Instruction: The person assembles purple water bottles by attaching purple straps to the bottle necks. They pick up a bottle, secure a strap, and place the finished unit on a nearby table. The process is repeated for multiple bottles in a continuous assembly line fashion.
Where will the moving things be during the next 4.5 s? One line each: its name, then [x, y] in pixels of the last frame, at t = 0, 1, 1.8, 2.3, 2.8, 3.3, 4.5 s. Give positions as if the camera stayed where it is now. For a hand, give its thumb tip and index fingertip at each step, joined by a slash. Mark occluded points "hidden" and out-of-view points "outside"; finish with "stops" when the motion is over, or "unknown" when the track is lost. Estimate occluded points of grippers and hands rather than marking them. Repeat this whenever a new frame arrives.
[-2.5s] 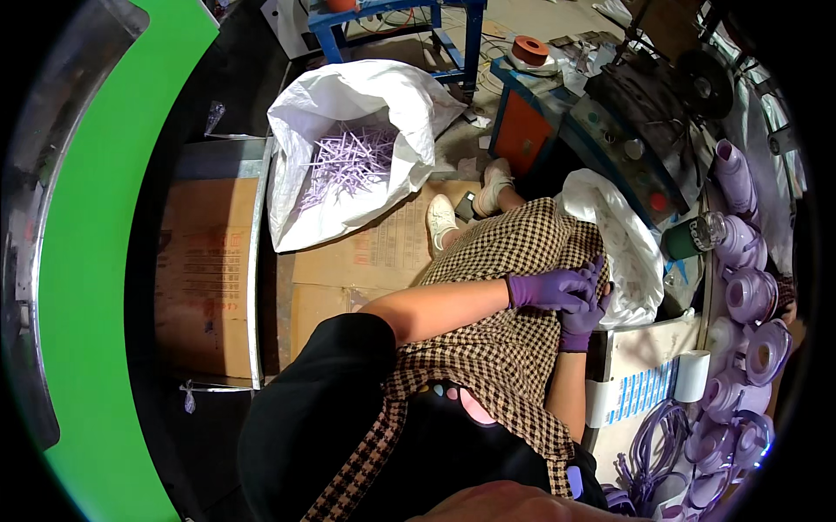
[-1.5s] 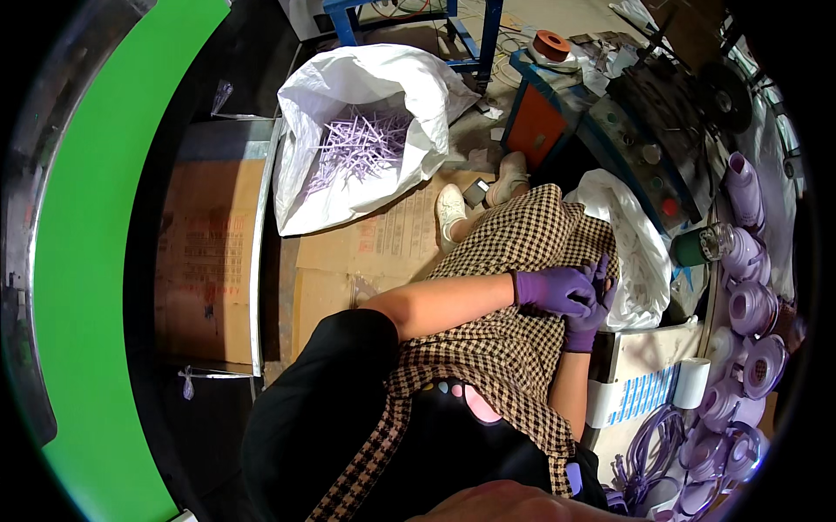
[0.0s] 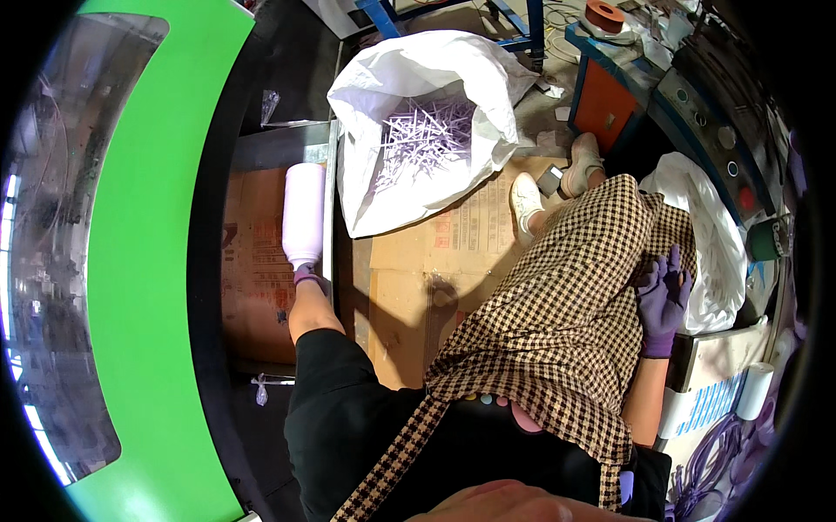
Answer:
lilac plastic bottle: [304, 215] [544, 246] [507, 168] [545, 221] [534, 227] [537, 216] [638, 265]
small white ring: hidden hidden hidden hidden [677, 276] [573, 268] hidden
left hand: [316, 263]/[314, 270] [554, 282]/[545, 192] [518, 184]/[488, 126] [559, 262]/[561, 235] [552, 272]/[557, 242] [583, 275]/[590, 227] [528, 352]/[543, 349]
right hand: [688, 275]/[673, 245] [554, 308]/[566, 269] [591, 292]/[607, 249] [703, 272]/[709, 267] [666, 295]/[668, 269] [574, 277]/[574, 267] [667, 420]/[678, 419]

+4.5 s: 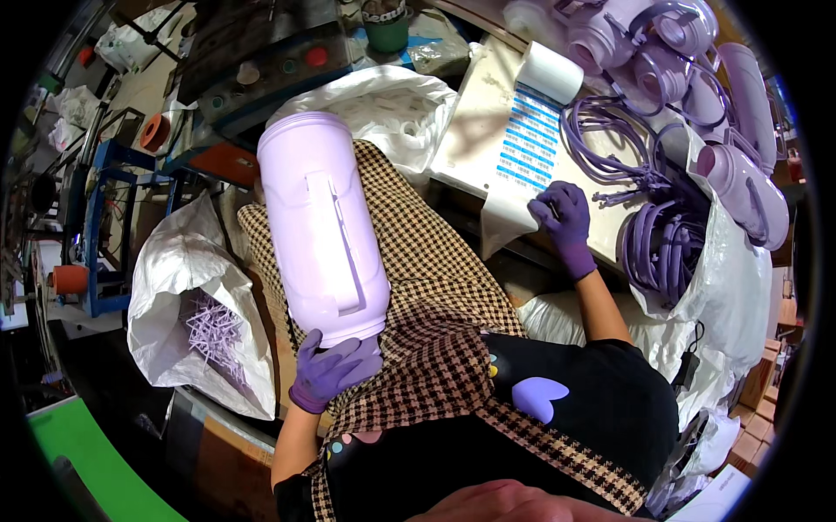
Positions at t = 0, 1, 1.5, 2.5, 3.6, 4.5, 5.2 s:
lilac plastic bottle: [324, 228] [324, 233] [172, 137] outside outside stops
purple curved strap handle: hidden hidden hidden hidden [605, 125] [480, 136] [338, 167]
left hand: [369, 362]/[368, 351] [367, 358]/[381, 351] [176, 263]/[164, 239] outside [274, 161]/[274, 151] [307, 152]/[302, 144] outside/[230, 4]
right hand: [536, 209]/[540, 195] [318, 125]/[341, 88] [349, 208]/[345, 197] [353, 204]/[350, 197] [606, 147]/[604, 133] [448, 205]/[436, 181] [381, 251]/[364, 238]

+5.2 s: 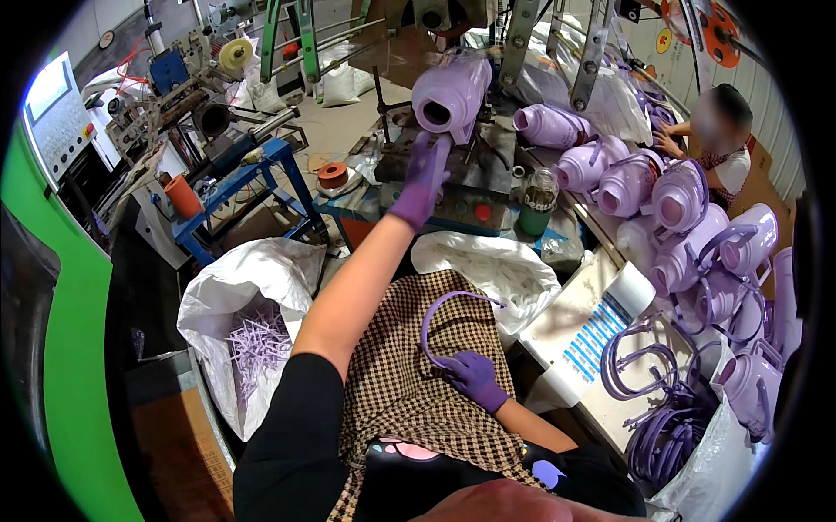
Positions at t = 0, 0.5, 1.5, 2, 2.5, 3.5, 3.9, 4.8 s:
lilac plastic bottle: [452, 94] [433, 126] [407, 349] [411, 343] [409, 343] [439, 351] [721, 256] hidden
purple curved strap handle: [447, 300] [465, 298] [400, 156] [400, 151] [412, 166] [481, 167] [728, 401] hidden
left hand: [445, 138]/[435, 135] [389, 176]/[385, 162] [360, 244]/[392, 239] [360, 218]/[397, 218] [371, 237]/[367, 263] [384, 286]/[382, 233] [348, 316]/[355, 306] [403, 322]/[407, 314]
right hand: [445, 376]/[439, 360] [460, 371]/[457, 354] [459, 204]/[431, 227] [448, 225]/[435, 221] [491, 215]/[443, 221] [469, 246]/[454, 246] [718, 348]/[719, 329] [689, 235]/[682, 223]

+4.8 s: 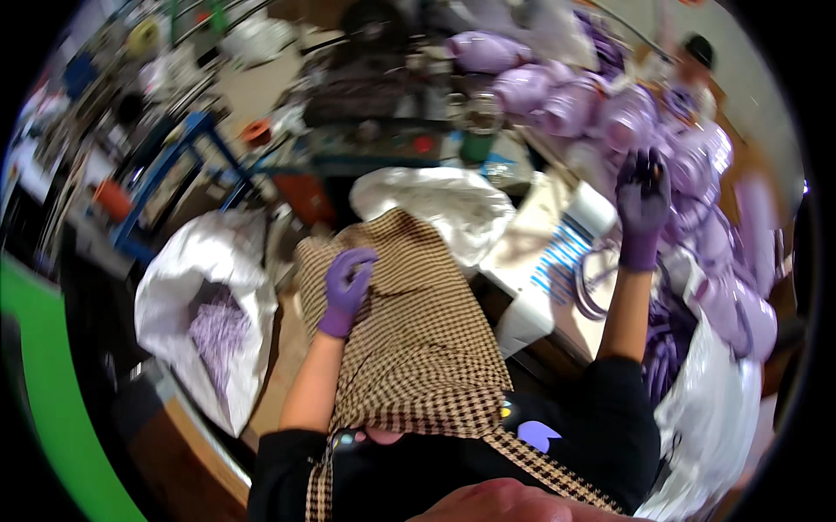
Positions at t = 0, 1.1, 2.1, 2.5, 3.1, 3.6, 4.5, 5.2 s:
left hand: [369, 267]/[372, 258] [399, 269]/[400, 262] [445, 293]/[446, 289] [440, 292]/[439, 288] [438, 283]/[435, 276] [436, 285]/[431, 277] [200, 328]/[192, 314] [229, 479]/[241, 482]
right hand: [664, 167]/[657, 154] [449, 222]/[424, 214] [449, 221]/[421, 215] [446, 221]/[419, 215] [451, 217]/[420, 214] [447, 218]/[419, 212] [449, 220]/[420, 211] [442, 220]/[414, 213]

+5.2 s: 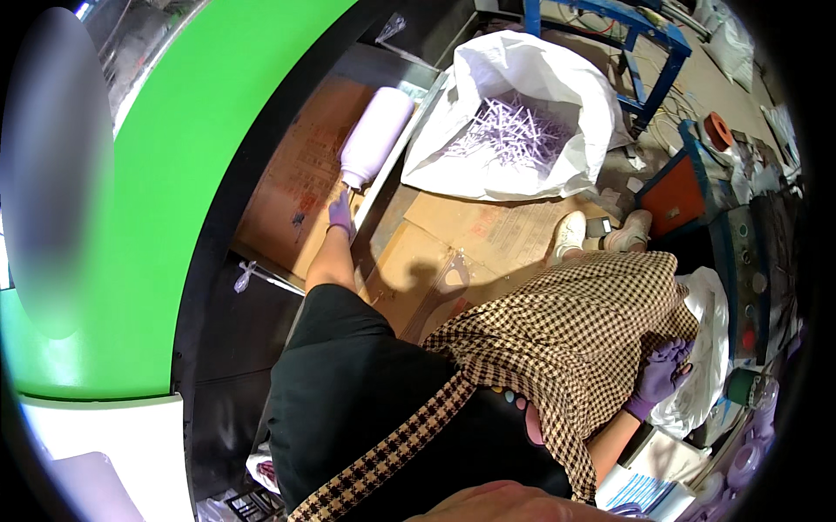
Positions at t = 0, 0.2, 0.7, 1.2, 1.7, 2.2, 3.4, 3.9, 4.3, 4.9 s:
lilac plastic bottle: [375, 136] [372, 138] [359, 107] [455, 155] [618, 286] [614, 269] [602, 256] [625, 264] [624, 266] [655, 317]
small white ring: hidden hidden hidden hidden hidden hidden [713, 376] [630, 314] hidden hidden
lilac plastic sprue: hidden hidden hidden [449, 132] [613, 308] hidden hidden hidden hidden hidden
left hand: [346, 189]/[348, 200] [360, 185]/[354, 196] [359, 130]/[353, 127] [463, 153]/[450, 136] [611, 328]/[645, 278] [605, 327]/[634, 292] [589, 296]/[600, 277] [610, 331]/[663, 279] [616, 340]/[659, 306] [546, 361]/[553, 378]
right hand: [690, 370]/[695, 340] [691, 365]/[694, 334] [691, 358]/[691, 327] [688, 356]/[686, 330] [584, 347]/[612, 327] [565, 342]/[592, 314] [701, 379]/[703, 381] [619, 336]/[626, 326] [607, 339]/[614, 321] [632, 474]/[643, 478]

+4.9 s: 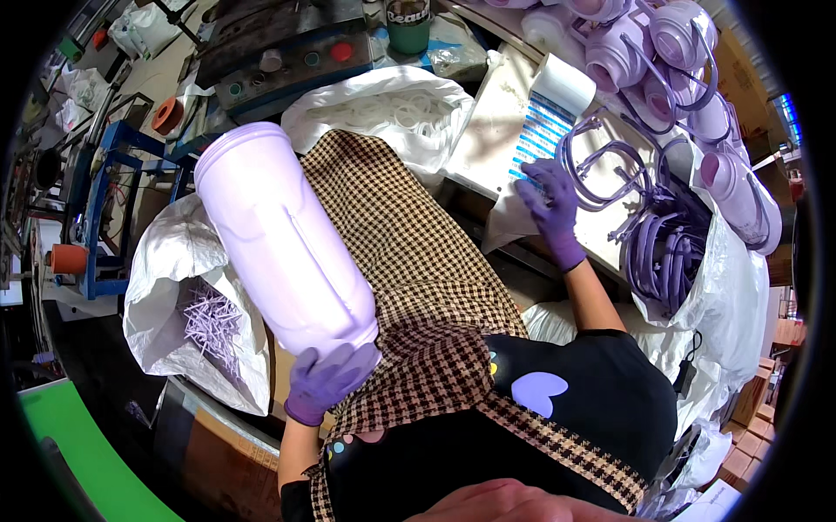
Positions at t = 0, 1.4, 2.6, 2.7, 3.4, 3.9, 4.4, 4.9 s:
lilac plastic bottle: [287, 245] [295, 236] outside outside outside stops
purple curved strap handle: hidden hidden hidden hidden [583, 154] [583, 154] [577, 148] [643, 99]
left hand: [350, 362]/[365, 356] [340, 326]/[376, 325] outside outside [287, 50]/outside [280, 170]/[272, 154] [301, 165]/[298, 155] [300, 144]/[295, 132]
right hand: [513, 188]/[519, 169] [273, 146]/[286, 148] [351, 205]/[349, 200] [348, 208]/[344, 202] [357, 200]/[354, 193] [370, 203]/[363, 190] [585, 126]/[579, 117] [675, 134]/[678, 125]

